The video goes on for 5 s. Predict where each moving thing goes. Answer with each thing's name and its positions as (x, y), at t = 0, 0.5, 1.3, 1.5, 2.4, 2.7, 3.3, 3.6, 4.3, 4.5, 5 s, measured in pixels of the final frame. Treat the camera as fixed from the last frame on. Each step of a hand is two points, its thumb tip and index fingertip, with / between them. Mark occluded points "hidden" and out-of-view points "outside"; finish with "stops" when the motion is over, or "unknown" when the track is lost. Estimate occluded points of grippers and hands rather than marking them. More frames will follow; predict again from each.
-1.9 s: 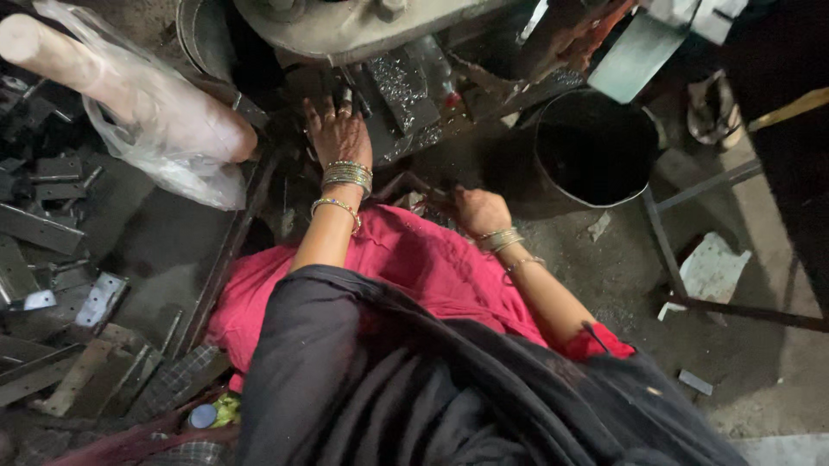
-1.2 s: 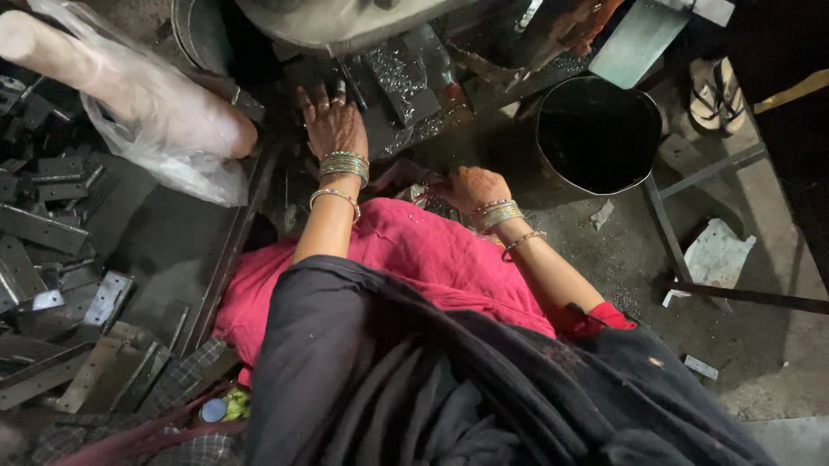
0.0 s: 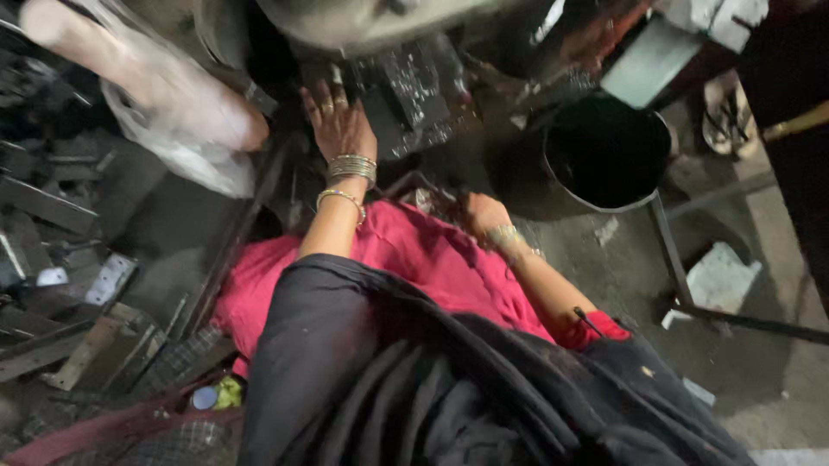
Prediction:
metal press lever handle: (447, 198) (451, 157) (440, 155) (441, 155) (433, 151) (424, 155) (429, 154) (449, 197) (449, 183) (452, 200) (451, 200)
grey steel hinge: hidden hidden hidden (141, 169) (176, 206) (305, 169) (364, 109) (360, 103) (352, 84) (353, 82) (342, 71)
left hand: (358, 109)/(352, 97) (342, 142)/(331, 116) (185, 147)/(140, 111) (179, 192)/(165, 166) (165, 231)/(160, 216) (279, 192)/(270, 164) (385, 141)/(375, 115) (381, 143)/(375, 121) (373, 119)/(368, 94) (374, 109)/(366, 85) (360, 86)/(353, 71)
right hand: (453, 209)/(465, 214) (447, 120)/(466, 130) (452, 132)/(468, 138) (449, 130)/(469, 140) (435, 130)/(450, 131) (429, 141)/(447, 143) (433, 159)/(455, 156) (451, 212)/(465, 209) (446, 188)/(467, 188) (448, 195)/(466, 192) (450, 207)/(464, 205)

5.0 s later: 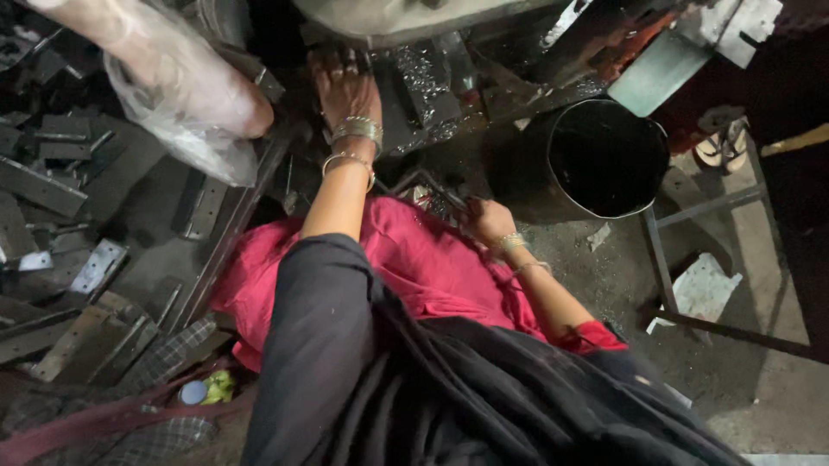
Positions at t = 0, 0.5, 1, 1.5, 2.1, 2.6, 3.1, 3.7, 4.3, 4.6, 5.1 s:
metal press lever handle: (453, 201) (439, 158) (449, 156) (448, 162) (450, 201) (448, 194) (453, 203) (449, 201) (452, 157) (446, 152) (445, 154)
grey steel hinge: (350, 62) (386, 108) (401, 86) (373, 105) (370, 101) (363, 85) (361, 84) (353, 67) (346, 55) stops
long steel hinge with holes: (205, 208) (205, 208) (205, 208) (205, 208) (205, 208) (205, 208) (205, 208) (205, 208) (189, 190) (181, 182) (170, 226)
left hand: (367, 78)/(361, 62) (405, 150)/(381, 126) (418, 108)/(413, 99) (397, 141)/(388, 134) (390, 132)/(377, 115) (391, 126)/(377, 112) (386, 111)/(375, 88) (371, 90)/(364, 58) (226, 187)/(168, 170) (220, 178)/(173, 153) (184, 231)/(162, 219)
right hand: (452, 208)/(466, 207) (442, 123)/(462, 125) (456, 112)/(469, 128) (453, 121)/(469, 135) (450, 188)/(471, 198) (454, 193)/(459, 188) (454, 196)/(469, 209) (457, 209)/(459, 202) (450, 114)/(467, 118) (445, 110)/(466, 121) (442, 115)/(458, 107)

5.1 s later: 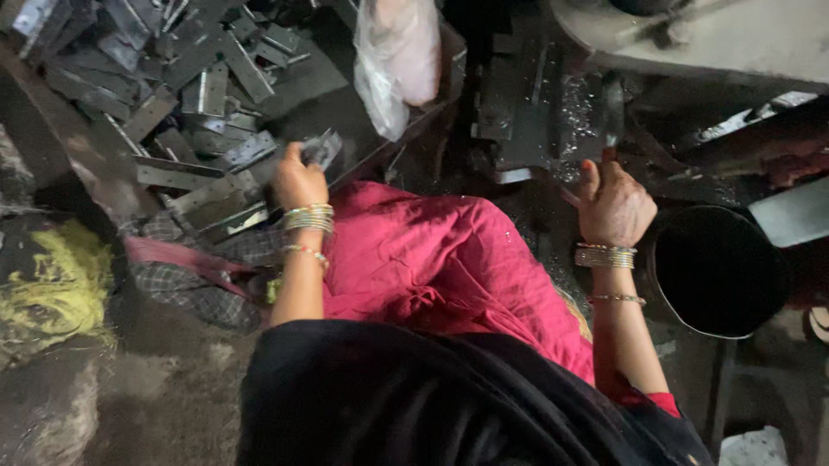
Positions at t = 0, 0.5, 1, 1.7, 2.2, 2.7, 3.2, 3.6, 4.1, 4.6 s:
metal press lever handle: (570, 197) (563, 192) (547, 238) (546, 231) (547, 220) (549, 212) (528, 215) (528, 231) (520, 224) (531, 235)
long steel hinge with holes: (320, 151) (537, 155) (518, 124) (519, 112) (518, 117) (519, 111) (512, 115) (498, 116) (494, 95) (501, 84)
left hand: (318, 163)/(308, 146) (537, 198)/(550, 162) (519, 160)/(518, 137) (520, 161)/(516, 144) (514, 151)/(516, 135) (521, 157)/(510, 150) (506, 147)/(505, 134) (488, 133)/(482, 121) (479, 122)/(473, 117) (504, 114)/(501, 108)
right hand: (587, 161)/(603, 161) (577, 177)/(592, 184) (552, 228)/(570, 245) (552, 225)/(564, 256) (555, 217)/(566, 244) (552, 214)/(565, 246) (533, 229)/(535, 234) (528, 243)/(530, 259) (520, 229)/(522, 261) (538, 241)/(539, 251)

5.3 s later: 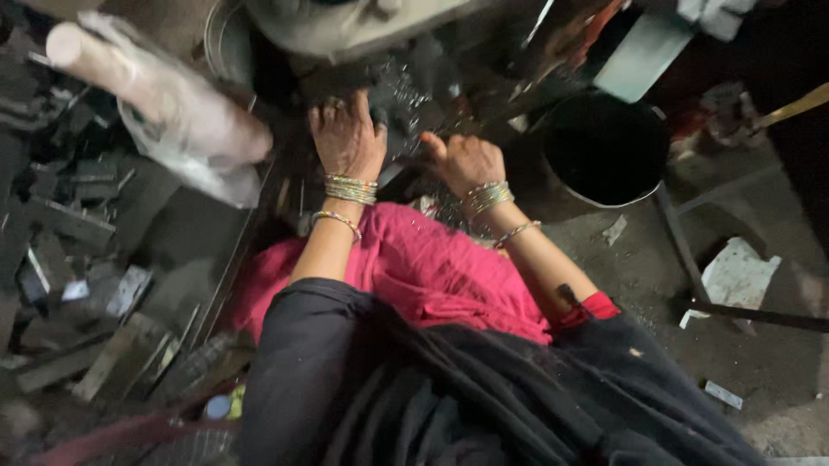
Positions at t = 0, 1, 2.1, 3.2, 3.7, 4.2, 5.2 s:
metal press lever handle: (424, 153) (422, 153) (445, 198) (442, 194) (432, 160) (433, 157) (449, 157)
long steel hinge with holes: (359, 101) (364, 116) (350, 107) (339, 94) hidden hidden hidden
shiny steel hinge with holes: (128, 291) (128, 291) (128, 291) (128, 291) (128, 291) (114, 292) (390, 210)
left hand: (383, 132)/(367, 104) (401, 157)/(377, 134) (371, 134)/(360, 112) (364, 121)/(352, 103) (342, 173)/(334, 155) (132, 280)/(114, 271) (396, 218)/(390, 201)
right hand: (424, 142)/(455, 160) (421, 144)/(456, 164) (445, 194)/(464, 202) (443, 186)/(468, 199) (424, 134)/(439, 138) (428, 126)/(453, 138) (400, 234)/(393, 194)

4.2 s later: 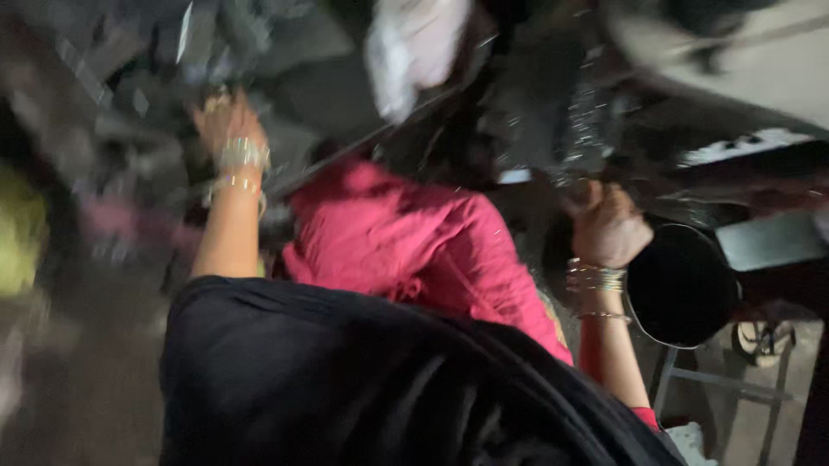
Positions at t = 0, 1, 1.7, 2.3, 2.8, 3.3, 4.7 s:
metal press lever handle: (570, 205) (586, 215) (586, 215) (557, 211) (541, 242) stops
shiny steel hinge with holes: (223, 106) (497, 217) (496, 215) (533, 143) (524, 118) (524, 122) (525, 79)
left hand: (242, 108)/(233, 88) (496, 227)/(501, 209) (479, 232)/(483, 215) (536, 187)/(557, 154) (522, 159)/(527, 133) (522, 172)/(525, 143) (534, 106)/(533, 95)
right hand: (592, 179)/(600, 202) (493, 243)/(511, 208) (523, 229)/(511, 213) (560, 217)/(574, 225) (539, 242)/(553, 250) (538, 246)/(547, 253) (532, 251)/(542, 256)

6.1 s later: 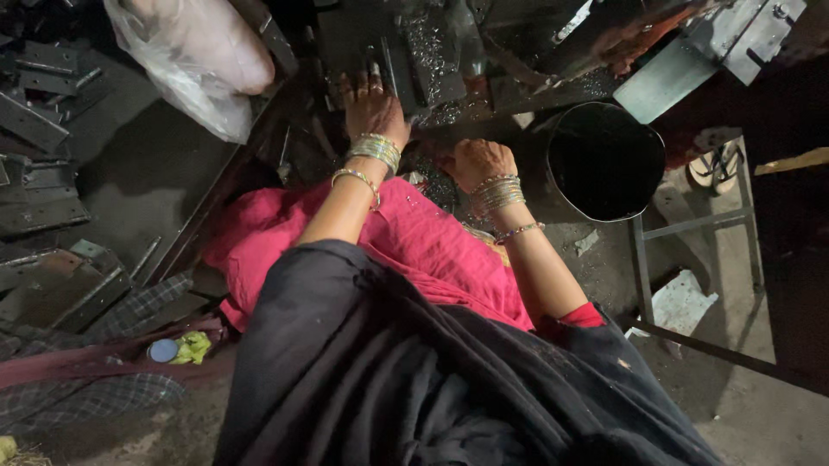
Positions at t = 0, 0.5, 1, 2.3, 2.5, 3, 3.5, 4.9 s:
metal press lever handle: (444, 158) (449, 185) (449, 184) (452, 176) (446, 165) (447, 161) (440, 156) (451, 120)
shiny steel hinge with holes: (377, 67) (375, 74) (370, 58) (373, 63) (369, 51) (354, 29) (360, 43) hidden
left hand: (405, 122)/(385, 84) (394, 120)/(380, 92) (389, 100)/(382, 70) (391, 81)/(386, 64) (388, 82)/(379, 58) (379, 48)/(369, 36) (382, 75)/(373, 60) (254, 166)/(248, 151)
right hand: (437, 164)/(464, 163) (450, 198)/(463, 199) (451, 198)/(461, 198) (451, 185)/(469, 190) (442, 174)/(466, 177) (446, 178)/(467, 178) (440, 166)/(467, 167) (464, 105)/(473, 110)

